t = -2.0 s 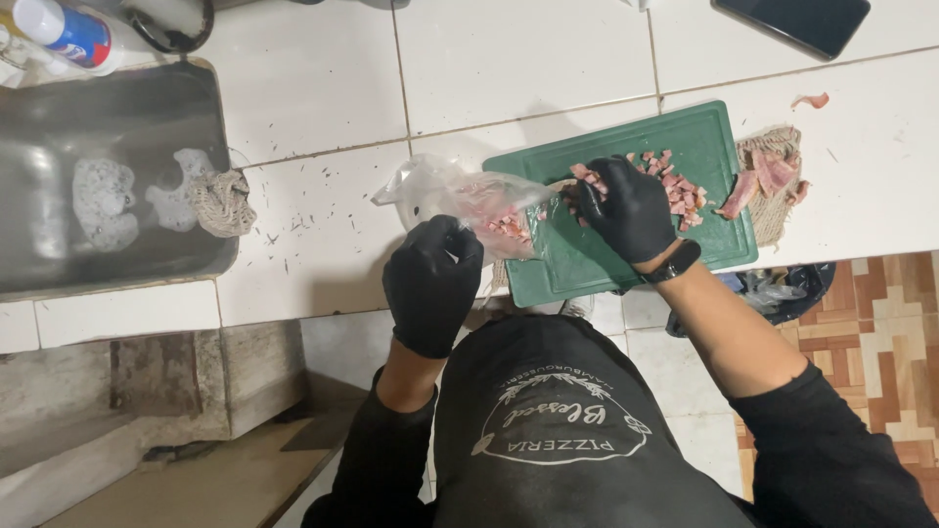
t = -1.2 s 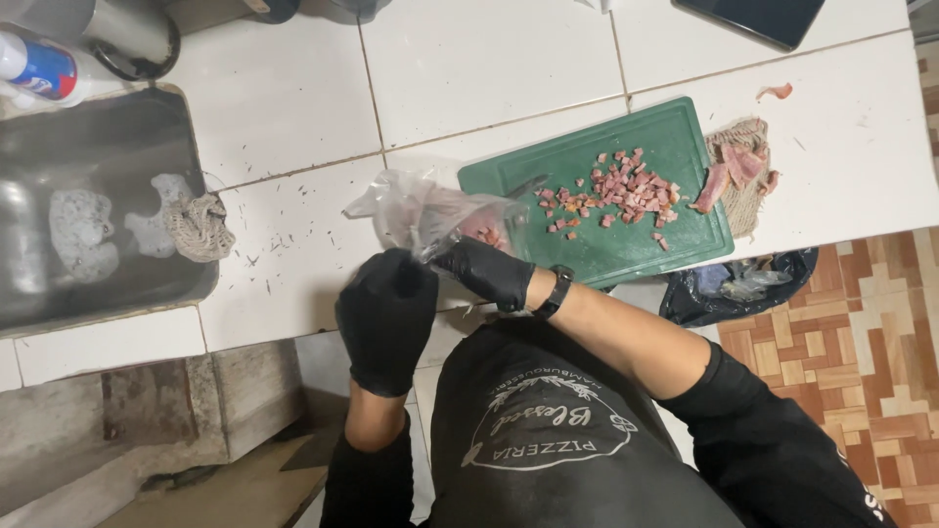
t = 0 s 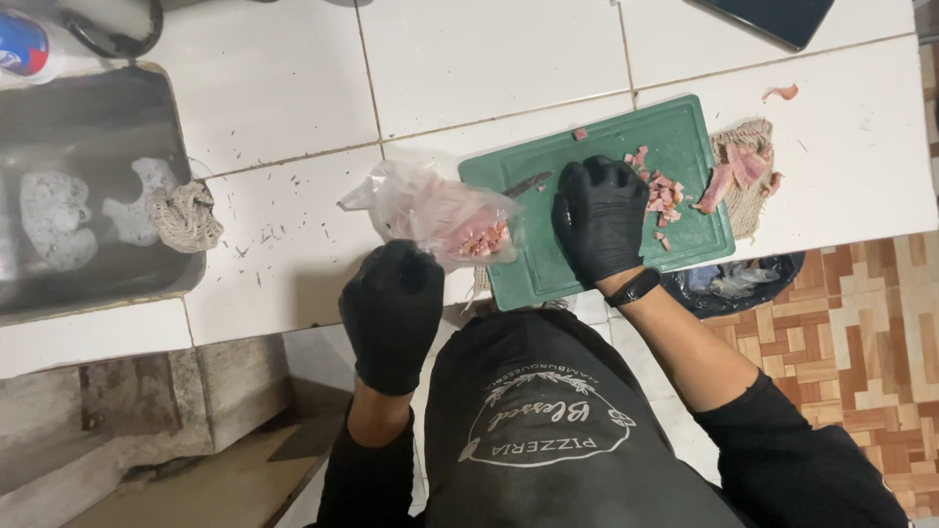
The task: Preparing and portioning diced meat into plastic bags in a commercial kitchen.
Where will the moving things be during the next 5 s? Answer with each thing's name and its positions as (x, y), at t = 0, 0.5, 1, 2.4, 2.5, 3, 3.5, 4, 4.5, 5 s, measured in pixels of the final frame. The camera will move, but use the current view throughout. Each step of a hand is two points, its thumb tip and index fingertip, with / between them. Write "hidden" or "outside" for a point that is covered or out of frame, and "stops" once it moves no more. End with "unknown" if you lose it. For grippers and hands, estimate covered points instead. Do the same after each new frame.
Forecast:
clear plastic bag of meat: (437, 217) (432, 220) (419, 207) (421, 233) (419, 237) (416, 228) (442, 244) (446, 254) (426, 229) (452, 220)
bunch of diced meat: (643, 188) (637, 190) (637, 190) (575, 193) (558, 221) (628, 230) stops
left hand: (421, 253)/(416, 257) (426, 255)/(423, 258) (440, 266)/(434, 267) (412, 280)/(405, 278) (408, 282)/(401, 274) (429, 284)/(420, 272) (438, 290)/(431, 278) (438, 287)/(433, 282) (444, 280)/(441, 275) (438, 275)/(430, 273)
right hand: (561, 201)/(568, 175) (536, 210)/(552, 192) (430, 232)/(424, 222) (557, 208)/(572, 192) (533, 230)/(545, 211) (434, 276)/(425, 266) (521, 288)/(497, 269) (585, 242)/(588, 227) (468, 267)/(460, 255) (596, 199)/(587, 180)

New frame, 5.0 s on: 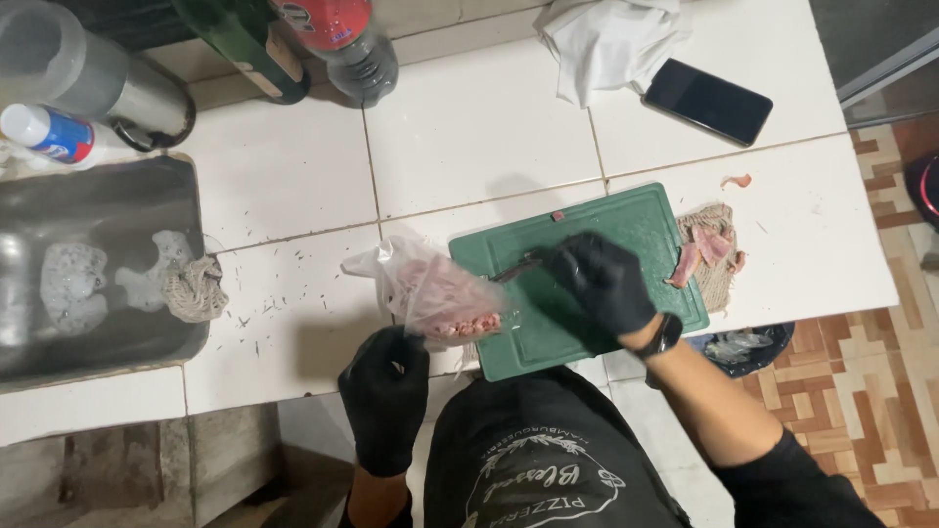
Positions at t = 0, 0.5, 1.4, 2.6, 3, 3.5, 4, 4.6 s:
right hand: (554, 274)/(545, 258) (583, 259)/(565, 241) (452, 334)/(436, 312) (469, 352)/(449, 325) (580, 311)/(583, 268) (599, 288)/(594, 276) (471, 338)/(451, 321) (604, 316)/(596, 294)

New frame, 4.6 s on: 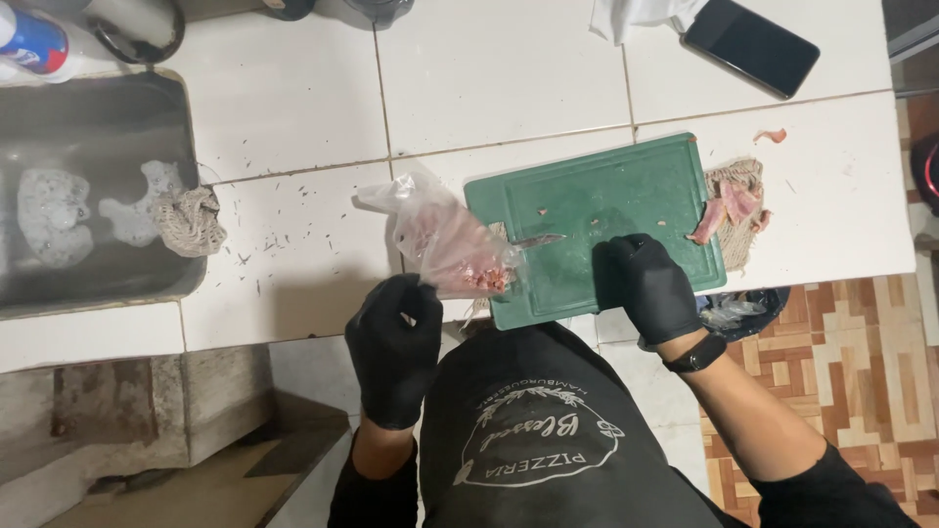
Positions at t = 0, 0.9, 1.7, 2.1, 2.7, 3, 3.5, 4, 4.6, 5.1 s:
clear plastic bag of meat: (448, 239) (264, 171) (317, 153) (281, 103) (322, 119) (343, 127) (369, 123) (394, 118) stops
red-handled knife: (528, 242) (528, 242) (528, 242) (528, 242) (528, 242) (528, 242) (528, 242) (554, 274) (569, 293) (635, 264)
narrow strip of meat: (709, 220) (709, 220) (709, 220) (709, 220) (709, 220) (709, 220) (709, 220) (689, 235) (667, 252) (652, 235)
left hand: (425, 288)/(420, 285) (164, 129)/(182, 125) (223, 105)/(224, 108) (137, 39)/(143, 47) (210, 91)/(214, 97) (271, 133)/(270, 131) unknown
right hand: (614, 269)/(608, 246) (542, 262)/(532, 238) (374, 215)/(399, 168) (359, 35)/(359, 32) (393, 125)/(409, 113) (411, 160)/(428, 147) (655, 279)/(665, 265) (713, 267)/(712, 251) (653, 276)/(673, 231) (643, 262)/(657, 231)

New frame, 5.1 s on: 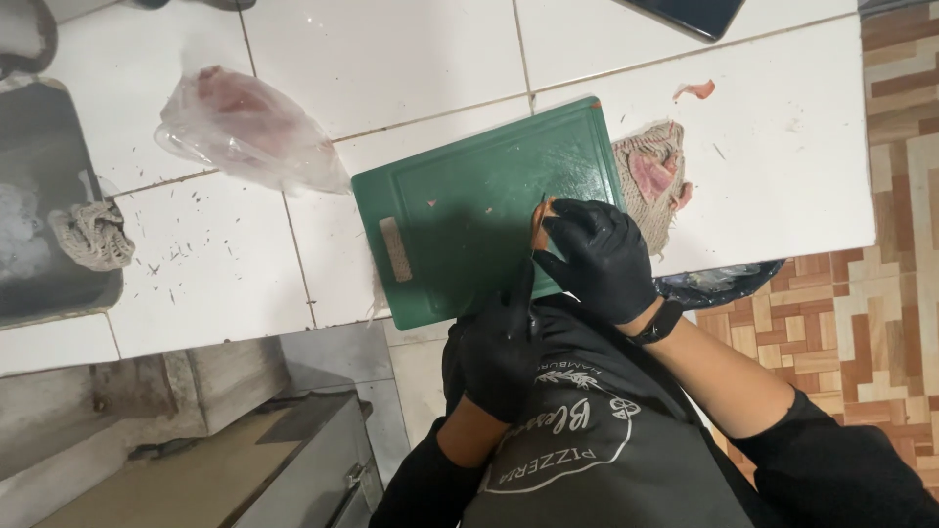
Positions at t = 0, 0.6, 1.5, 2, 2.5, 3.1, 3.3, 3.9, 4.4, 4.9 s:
red-handled knife: (531, 257) (542, 247) (533, 265) (538, 252) (534, 238) (522, 235) (519, 242) (503, 256) (492, 266) (505, 288)
narrow strip of meat: (541, 224) (541, 223) (543, 219) (538, 220) (532, 208) (526, 210) (526, 211) (518, 216) (512, 218) (522, 210)
left hand: (532, 315)/(521, 266) (541, 305)/(534, 259) (531, 331)/(521, 294) (542, 310)/(535, 263) (542, 292)/(539, 250) (529, 274)/(529, 227) (544, 286)/(530, 228) (526, 313)/(502, 263) (484, 321)/(483, 281) (485, 348)/(485, 310)
right hand: (543, 252)/(547, 220) (552, 257)/(548, 233) (543, 254)/(562, 203) (548, 252)/(557, 192) (550, 241)/(553, 191) (554, 187)/(530, 188) (557, 183)/(536, 186) (552, 187)/(527, 187) (536, 218)/(525, 200) (526, 260)/(506, 250)

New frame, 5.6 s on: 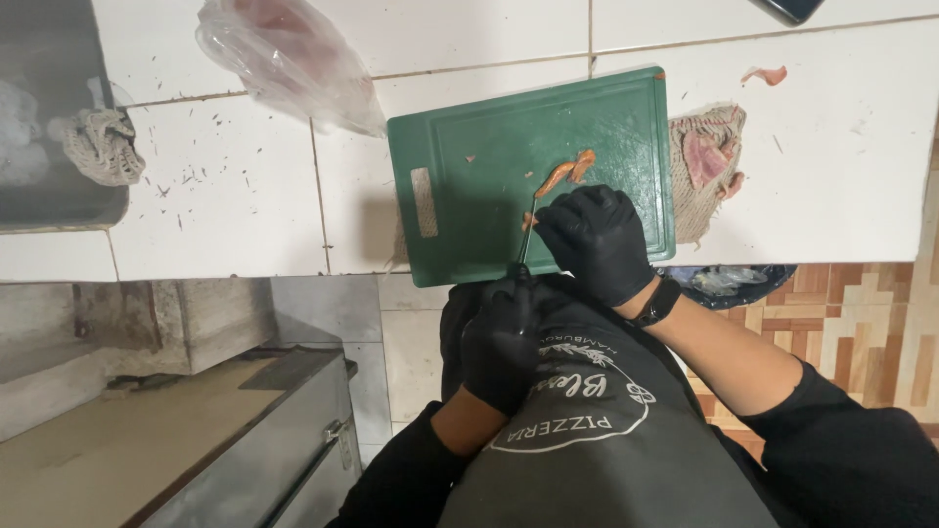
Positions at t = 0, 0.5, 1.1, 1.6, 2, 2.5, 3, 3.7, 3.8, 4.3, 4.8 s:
red-handled knife: (525, 246) (525, 252) (529, 248) (529, 254) (516, 261) (519, 229) (522, 226) (529, 215) (537, 211) stops
left hand: (524, 318)/(520, 278) (526, 320)/(522, 279) (531, 315)/(526, 277) (531, 323)/(526, 283) (518, 328)/(514, 286) (529, 292)/(516, 248) (524, 285)/(520, 246) (533, 281)/(529, 243) (540, 277)/(535, 237) (543, 274)/(546, 239) (539, 282)/(537, 244)
right hand: (542, 226)/(548, 218) (548, 229)/(554, 222) (550, 226)/(558, 220) (552, 228)/(557, 220) (560, 222)/(562, 211) (556, 196)/(549, 180) (557, 192)/(555, 179) (563, 193)/(564, 178) (563, 188)/(565, 178) (564, 186)/(577, 184) (567, 188)/(577, 185)

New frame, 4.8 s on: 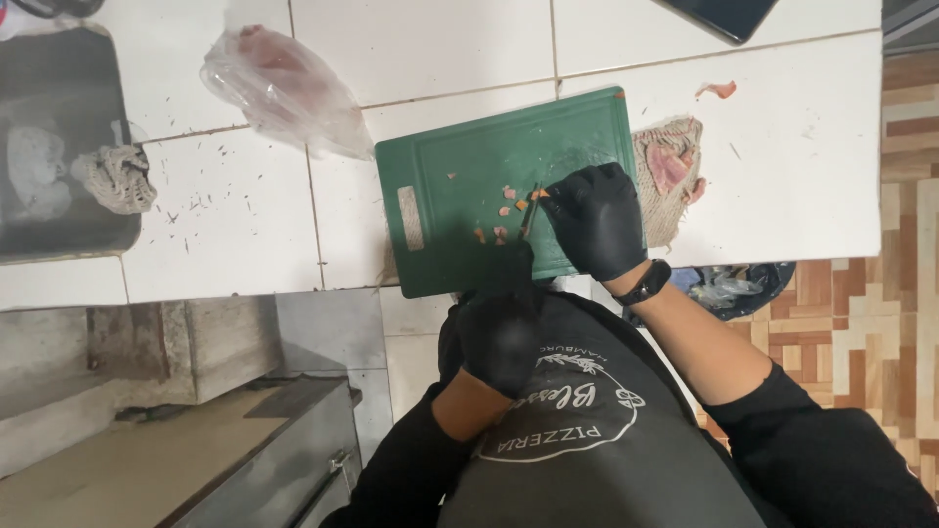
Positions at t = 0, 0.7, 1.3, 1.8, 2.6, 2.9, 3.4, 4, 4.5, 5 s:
red-handled knife: (528, 226) (535, 239) (556, 234) (549, 227) (565, 236) (559, 233) (574, 227) (582, 239) (557, 226) (526, 226)
narrow strip of meat: (541, 194) (576, 193) (579, 201) (587, 200) (586, 208) (589, 205) (589, 199) hidden hidden hidden
pink slice of meat: (665, 167) (665, 167) (665, 167) (665, 167) (665, 167) (665, 167) (665, 167) (663, 168) (655, 177) (572, 226)
left hand: (528, 290)/(523, 255) (525, 304)/(524, 281) (556, 295)/(552, 255) (558, 279)/(561, 241) (561, 295)/(565, 269) (554, 291)/(554, 253) (566, 289)/(572, 251) (556, 305)/(561, 278) (547, 282)/(544, 244) (529, 280)/(516, 242)
right hand: (547, 200)/(556, 197) (593, 197)/(583, 171) (583, 210)/(591, 199) (583, 207)/(592, 198) (589, 216)/(596, 206) (589, 213)/(601, 208) (597, 211)/(602, 207) (631, 196)/(647, 164) (654, 188)/(661, 172) (579, 243)/(595, 223)

